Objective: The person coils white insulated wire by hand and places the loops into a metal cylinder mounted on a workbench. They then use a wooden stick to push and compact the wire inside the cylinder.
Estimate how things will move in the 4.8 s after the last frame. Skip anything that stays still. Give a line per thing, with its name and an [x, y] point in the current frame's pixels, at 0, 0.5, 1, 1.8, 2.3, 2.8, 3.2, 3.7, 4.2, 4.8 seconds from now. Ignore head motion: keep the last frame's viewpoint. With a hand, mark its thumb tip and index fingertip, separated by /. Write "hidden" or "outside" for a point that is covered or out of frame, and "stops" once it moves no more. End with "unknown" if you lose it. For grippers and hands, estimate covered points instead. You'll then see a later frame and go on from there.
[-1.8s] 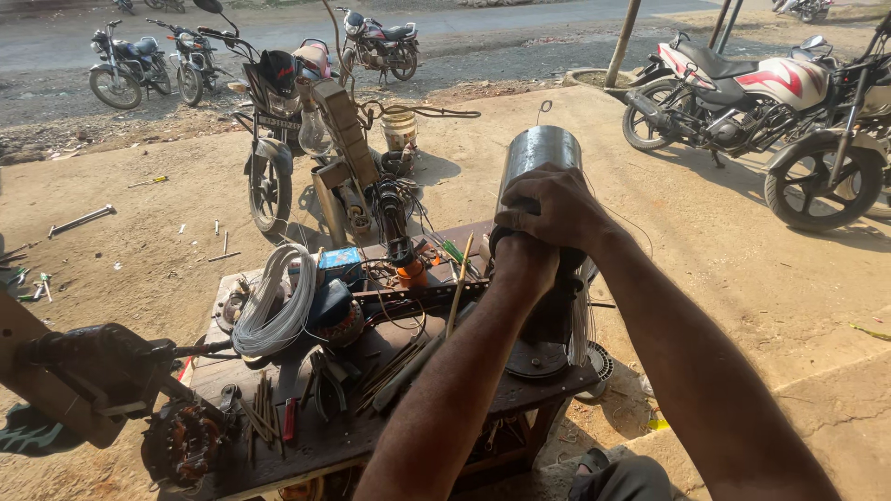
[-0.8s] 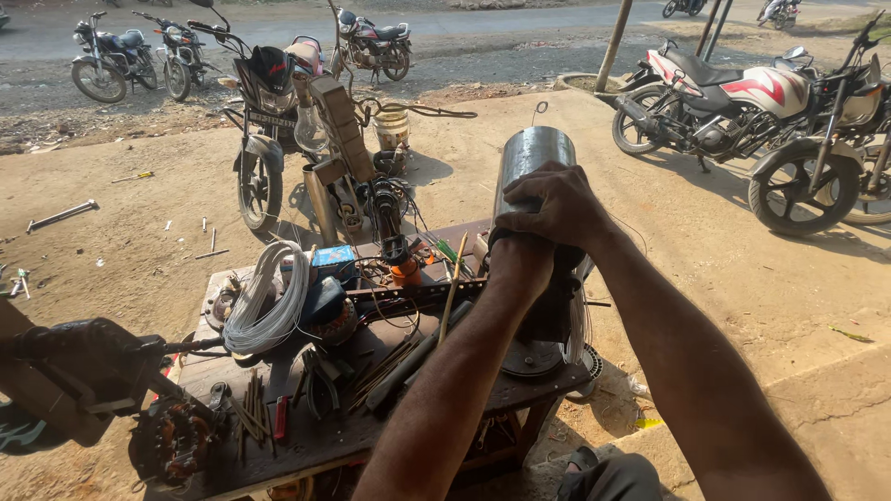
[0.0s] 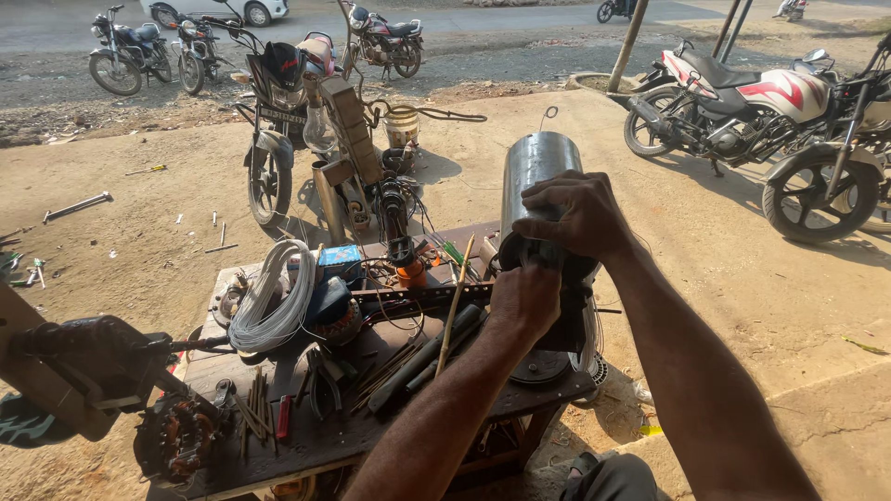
long bamboo stick: [454, 305] [454, 305] [454, 305] [454, 305] [454, 305] [454, 305] [454, 305] [454, 305] [454, 305] [448, 340]
shiny metal cylinder: [542, 192] [544, 204] [542, 213] [547, 201] [553, 195] [549, 194] [542, 192] [548, 197] [541, 207] [537, 211]
left hand: [548, 291]/[544, 292] [559, 365]/[558, 336] [459, 394]/[454, 391] [546, 278]/[552, 261] [540, 265]/[542, 258] [543, 266]/[541, 259] [538, 261]/[536, 254] [527, 270]/[538, 250] [461, 326]/[454, 320] [448, 412]/[435, 392]
right hand: [517, 231]/[528, 204] [524, 235]/[533, 208] [529, 237]/[528, 219] [592, 306]/[596, 295] [585, 250]/[591, 202] [578, 252]/[589, 208] [572, 247]/[589, 208] [578, 250]/[587, 202] [577, 229]/[569, 196] [581, 249]/[576, 214]

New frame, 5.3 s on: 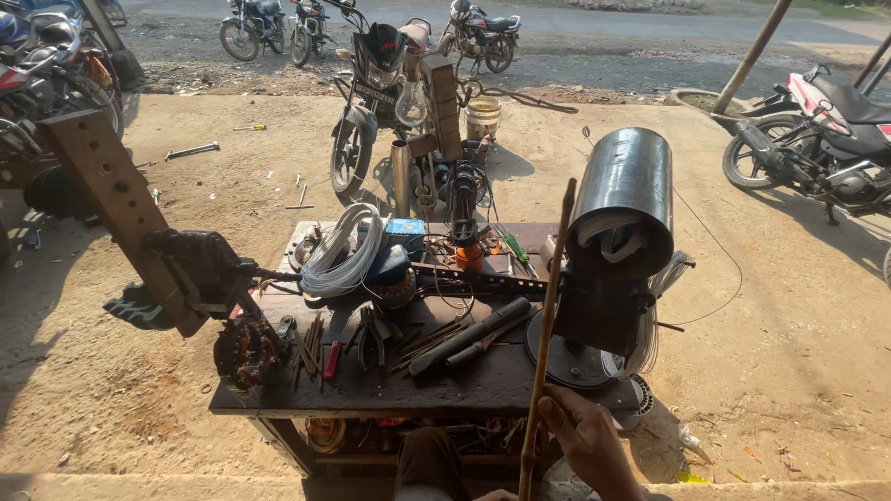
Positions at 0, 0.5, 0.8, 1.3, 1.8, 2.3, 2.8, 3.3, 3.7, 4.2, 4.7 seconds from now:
long bamboo stick: [544, 341] [651, 396] [712, 347] [689, 309] [675, 288] [673, 276] [790, 334] [596, 289] [611, 287] [688, 293] [668, 304]
left hand: [525, 485]/[526, 468] [524, 381]/[521, 358] [587, 289]/[578, 255] [595, 271]/[592, 249] [588, 273]/[574, 245] [585, 275]/[573, 248] [594, 263]/[585, 240] [580, 273]/[595, 300] [621, 309]/[640, 354] [597, 280]/[579, 256] [597, 296]/[587, 279]
right hand: [541, 404]/[535, 390] [760, 432]/[706, 418] [802, 399]/[759, 396] [718, 333]/[704, 302] [696, 326]/[688, 295] [700, 305]/[691, 277] [698, 313]/[722, 308] [661, 377]/[683, 360] [693, 388]/[657, 364] [718, 298]/[689, 285] [725, 343]/[723, 323]

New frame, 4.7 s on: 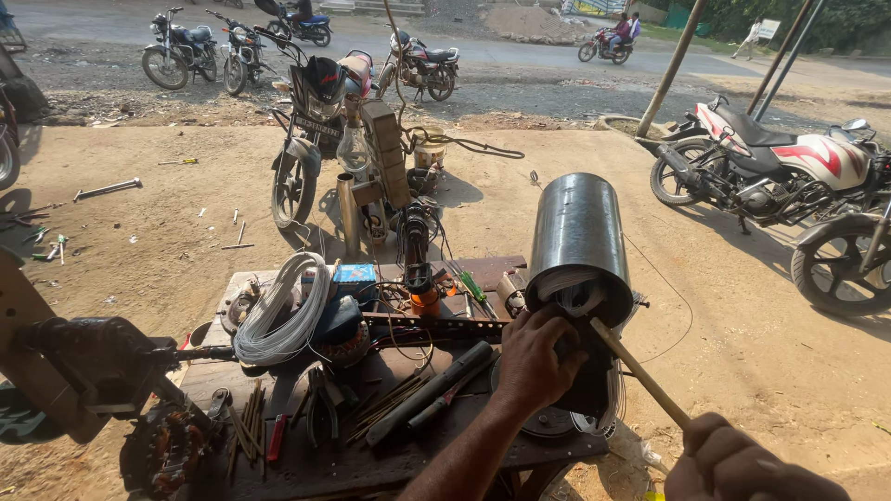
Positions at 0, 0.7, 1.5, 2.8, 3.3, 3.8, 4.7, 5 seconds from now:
long bamboo stick: [689, 424] [724, 354] [741, 390] [706, 376] [717, 396] [735, 351] [721, 390] [711, 429]
left hand: [582, 355]/[570, 337] [592, 357]/[582, 337] [592, 351]/[576, 331] [587, 350]/[566, 300] [584, 353]/[563, 297] [571, 346]/[561, 294] [572, 351]/[572, 304] [576, 354]/[571, 300]
right hand: [731, 432]/[727, 410] [657, 276]/[642, 276] [700, 298]/[652, 297] [670, 278]/[625, 301] [722, 329]/[665, 337] [693, 262]/[641, 287] [668, 282]/[624, 301] [661, 326]/[635, 334]

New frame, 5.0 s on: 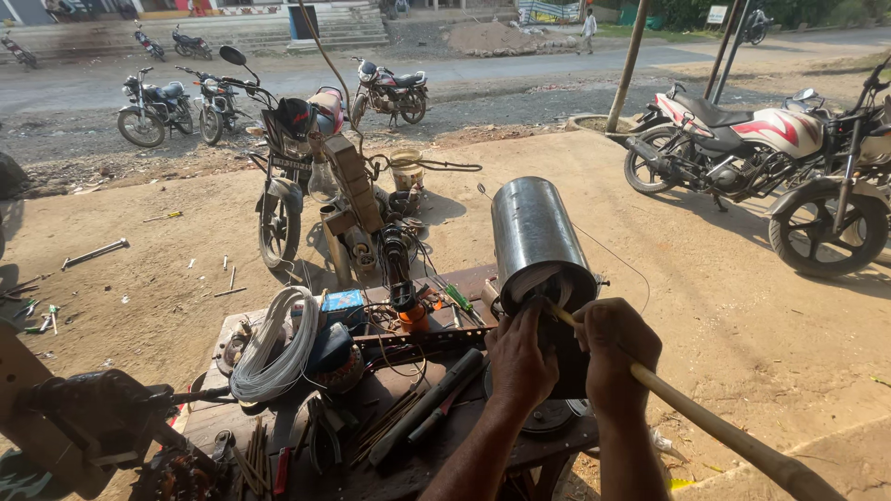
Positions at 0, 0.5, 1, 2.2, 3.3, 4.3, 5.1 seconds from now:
long bamboo stick: [657, 387] [652, 379] [684, 352] [700, 339] [663, 385] [681, 348] [653, 379]
right hand: [601, 301]/[584, 313] [625, 307]/[594, 312] [636, 263]/[589, 296] [632, 255]/[596, 299] [633, 309]/[602, 351] [615, 266]/[588, 306] [707, 399]/[646, 425]

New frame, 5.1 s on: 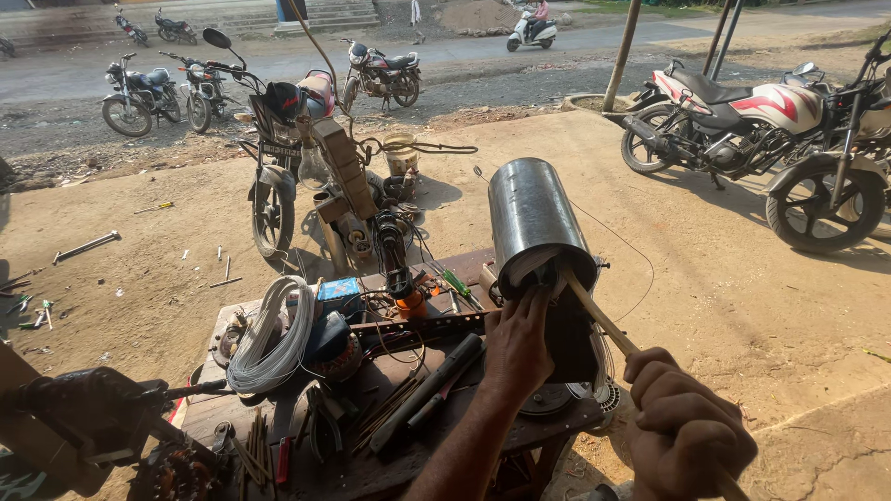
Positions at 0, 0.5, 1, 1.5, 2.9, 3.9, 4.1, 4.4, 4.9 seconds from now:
long bamboo stick: [654, 376] [661, 371] [689, 372] [674, 362] [685, 364] [670, 403] [678, 404] [691, 432] [702, 458]
left hand: [538, 346]/[543, 285] [534, 342]/[542, 288] [532, 343]/[540, 290] [534, 341]/[542, 287] [552, 311]/[530, 307] [486, 331]/[480, 334] [449, 355]/[445, 356] [441, 356]/[415, 346] [530, 276]/[520, 224]
right hand: [710, 397]/[647, 422] [649, 334]/[618, 364] [686, 344]/[633, 364] [658, 307]/[613, 336] [598, 274]/[574, 307] [617, 327]/[587, 351] [707, 385]/[646, 408] [755, 467]/[714, 484] outside

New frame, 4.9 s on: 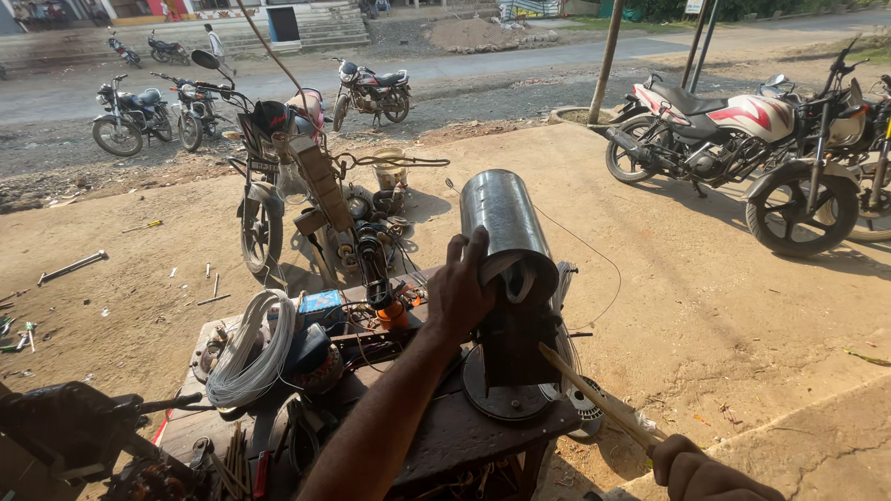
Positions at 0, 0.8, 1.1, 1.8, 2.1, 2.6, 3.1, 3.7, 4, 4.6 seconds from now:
long bamboo stick: [651, 444] [658, 414] [618, 382] [630, 380] [624, 375] [637, 373] [675, 370] [678, 374] [682, 377] [658, 389]
left hand: [495, 275]/[482, 225] [505, 292]/[509, 260] [523, 321]/[519, 293] [523, 299]/[506, 277] [511, 294]/[506, 278] [510, 296]/[503, 278] [508, 310]/[499, 277] [509, 299]/[505, 304] [507, 318]/[503, 315] [513, 317]/[508, 303]
right hand: [710, 490]/outside [731, 468]/[694, 470] [658, 415]/[646, 418] [724, 415]/[636, 424] [704, 402]/[619, 402] [645, 334]/[589, 347] [576, 272]/[547, 297] [571, 273]/[545, 303] [560, 273]/[539, 304] [556, 282]/[548, 323]

